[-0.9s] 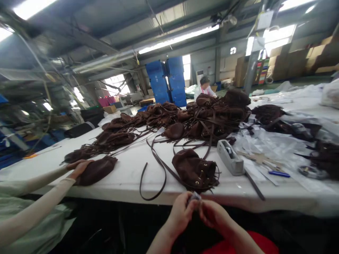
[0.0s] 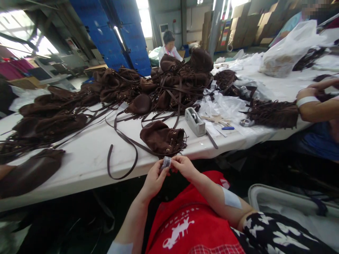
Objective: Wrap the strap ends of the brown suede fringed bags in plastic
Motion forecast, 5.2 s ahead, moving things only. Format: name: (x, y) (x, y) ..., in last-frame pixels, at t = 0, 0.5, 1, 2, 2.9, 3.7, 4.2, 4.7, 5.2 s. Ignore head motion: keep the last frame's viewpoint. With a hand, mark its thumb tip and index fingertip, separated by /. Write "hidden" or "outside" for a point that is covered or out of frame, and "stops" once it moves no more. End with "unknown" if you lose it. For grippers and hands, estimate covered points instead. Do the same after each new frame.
plastic-wrapped brown strap end: (167, 163) (168, 160) (168, 158) (175, 157) (172, 156) (177, 166) (179, 164) (183, 162) (183, 151)
left hand: (168, 166)/(169, 162) (167, 163)/(171, 162) (169, 162)/(171, 159) (179, 161)/(175, 151) (166, 150)/(169, 157) (178, 166)/(177, 171) (178, 166)/(173, 167) (178, 167)/(180, 165) (182, 157)/(184, 155)
right hand: (169, 162)/(170, 165) (167, 165)/(169, 169) (171, 163)/(170, 167) (179, 153)/(179, 159) (174, 158)/(174, 163) (179, 166)/(177, 172) (182, 161)/(181, 168) (202, 144)/(202, 148) (227, 126)/(225, 126)

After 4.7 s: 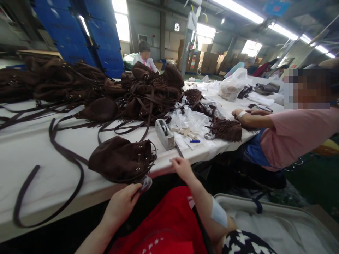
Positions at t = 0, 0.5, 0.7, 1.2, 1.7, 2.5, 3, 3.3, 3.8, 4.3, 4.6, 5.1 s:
plastic-wrapped brown strap end: (146, 183) (145, 171) (138, 162) (139, 163) (140, 167) (137, 166) (137, 168) (138, 167) (137, 168) (133, 174) (134, 174) (135, 178)
tan cardboard strip: hidden (191, 136) (167, 156) (149, 170) (141, 176) (139, 175) hidden hidden hidden hidden hidden hidden
left hand: (140, 191)/(143, 187) (144, 178)/(147, 175) (138, 166)/(138, 166) (139, 169)/(138, 166) (139, 173)/(139, 170) (137, 173)/(138, 170) (135, 175)/(137, 171) (136, 176)/(138, 173) (134, 175)/(136, 173) (137, 181)/(137, 177) (137, 180)/(131, 160) (137, 183)/(137, 168)
right hand: (170, 159)/(169, 163) (193, 139)/(192, 140) (170, 157)/(168, 158) (148, 171)/(151, 173) (145, 173)/(145, 176) (143, 174)/(141, 169) (139, 174)/(138, 175) (139, 173)/(139, 174) (139, 177)/(139, 174) (136, 174)/(132, 178) (134, 176)/(135, 171) (136, 175)/(133, 178)

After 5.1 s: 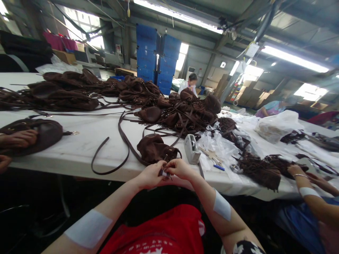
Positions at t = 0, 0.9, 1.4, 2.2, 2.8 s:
plastic-wrapped brown strap end: (165, 172) (164, 169) (168, 166) (169, 165) (170, 163)
left hand: (167, 176)/(168, 165) (166, 171)/(168, 166) (166, 166)/(167, 162) (169, 166)/(167, 162) (171, 164)/(169, 161)
right hand: (167, 170)/(164, 171) (168, 172)/(166, 169) (177, 163)/(174, 155) (199, 158)/(197, 161) (168, 164)/(167, 170)

